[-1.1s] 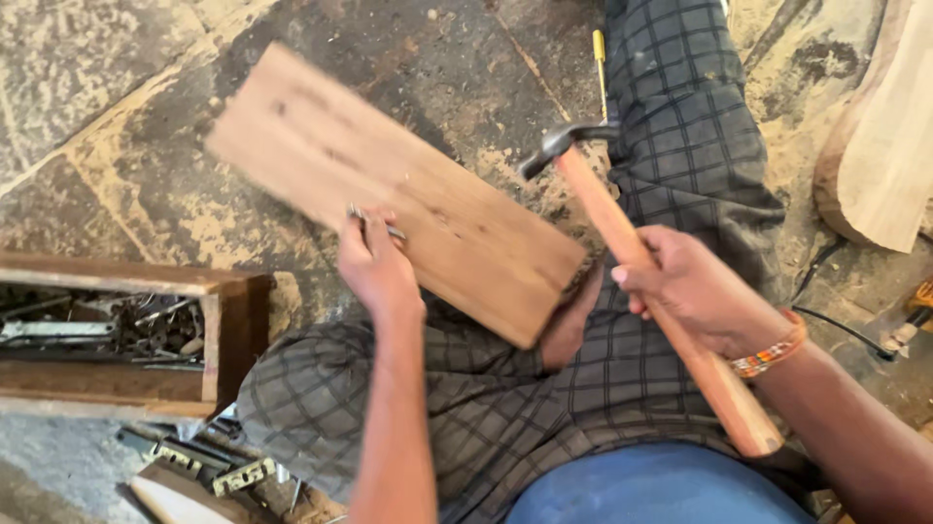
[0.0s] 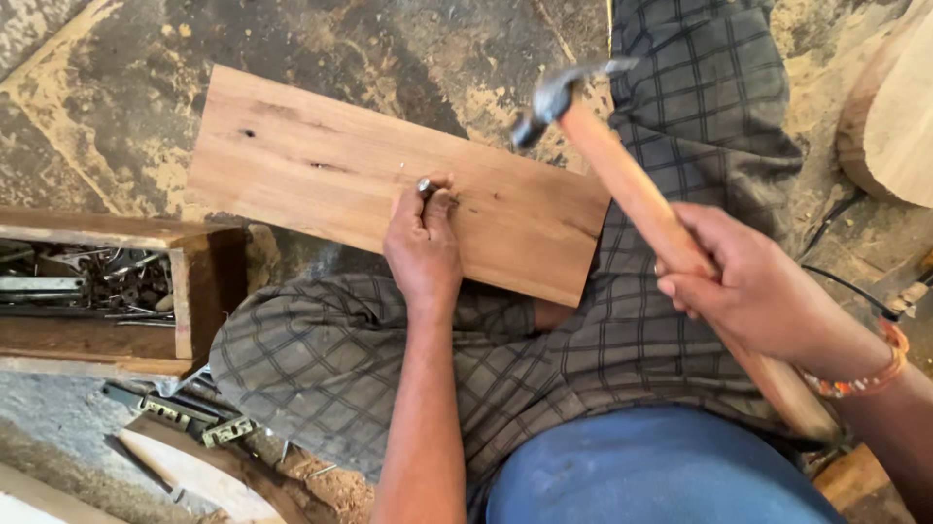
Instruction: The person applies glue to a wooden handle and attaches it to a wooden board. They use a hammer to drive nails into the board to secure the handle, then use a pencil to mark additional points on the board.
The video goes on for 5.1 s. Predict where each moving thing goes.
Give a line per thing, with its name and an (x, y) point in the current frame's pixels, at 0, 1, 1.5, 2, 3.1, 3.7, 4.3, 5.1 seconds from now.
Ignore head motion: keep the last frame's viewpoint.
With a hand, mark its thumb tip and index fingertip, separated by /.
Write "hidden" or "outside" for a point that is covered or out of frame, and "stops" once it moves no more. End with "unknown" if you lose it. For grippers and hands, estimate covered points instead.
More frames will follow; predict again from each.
wooden board with handle: (397, 185) (406, 204) (410, 207) (412, 208) (409, 216) stops
claw hammer with wooden handle: (663, 233) (627, 258) (626, 265) (619, 273) (635, 295) (622, 293) (664, 271) (635, 282)
metal nail punch: (436, 194) (445, 214) (449, 213) (458, 215) (447, 215) (451, 220) (436, 214) (456, 217)
left hand: (439, 190)/(441, 181) (449, 214)/(451, 205) (456, 212)/(458, 205) (463, 216)/(462, 207) (458, 216)/(461, 210) (460, 223)/(456, 205) (443, 215)/(439, 205) (461, 218)/(461, 211)
right hand: (662, 287)/(653, 227) (662, 343)/(660, 264) (662, 348)/(663, 271) (651, 333)/(635, 276) (663, 351)/(664, 298) (657, 337)/(623, 291) (689, 330)/(673, 261) (661, 346)/(657, 280)

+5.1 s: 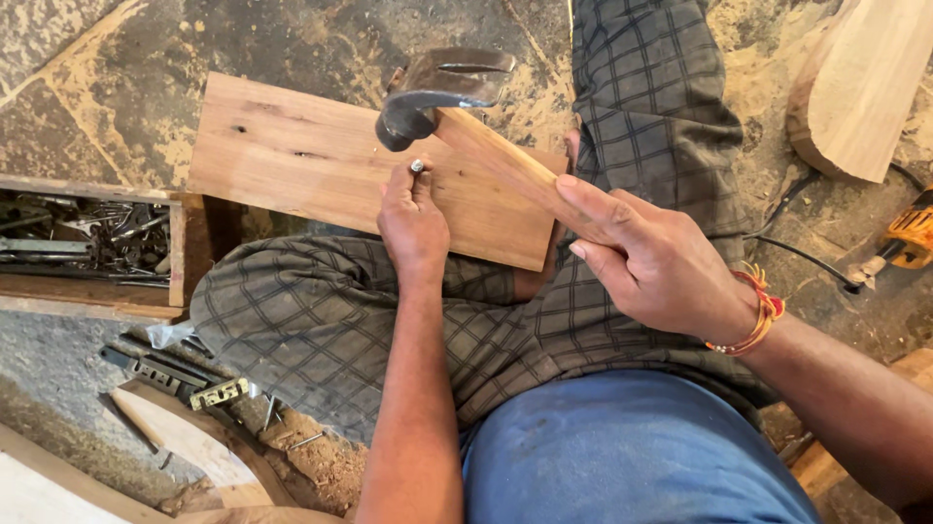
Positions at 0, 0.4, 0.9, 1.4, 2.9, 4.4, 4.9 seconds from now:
wooden board with handle: (376, 170) (374, 172) (370, 174) (370, 168) (349, 170) (351, 156) (262, 203)
claw hammer with wooden handle: (554, 189) (586, 138) (568, 186) (571, 223) (350, 45) (529, 123) (529, 123)
metal nail punch: (420, 169) (419, 168) (385, 163) (223, 143) (274, 128) (229, 182) hidden
left hand: (424, 169)/(425, 164) (423, 169)/(424, 163) (395, 166)/(397, 157) (236, 139)/(239, 126) (277, 134)/(271, 124) (205, 176)/(215, 171) (203, 154)/(231, 111)
right hand: (584, 253)/(567, 180) (621, 220)/(605, 175) (588, 233)/(571, 152) (572, 258)/(565, 190) (397, 126)/(365, 37) (431, 172)/(444, 143) (378, 313)/(351, 285)

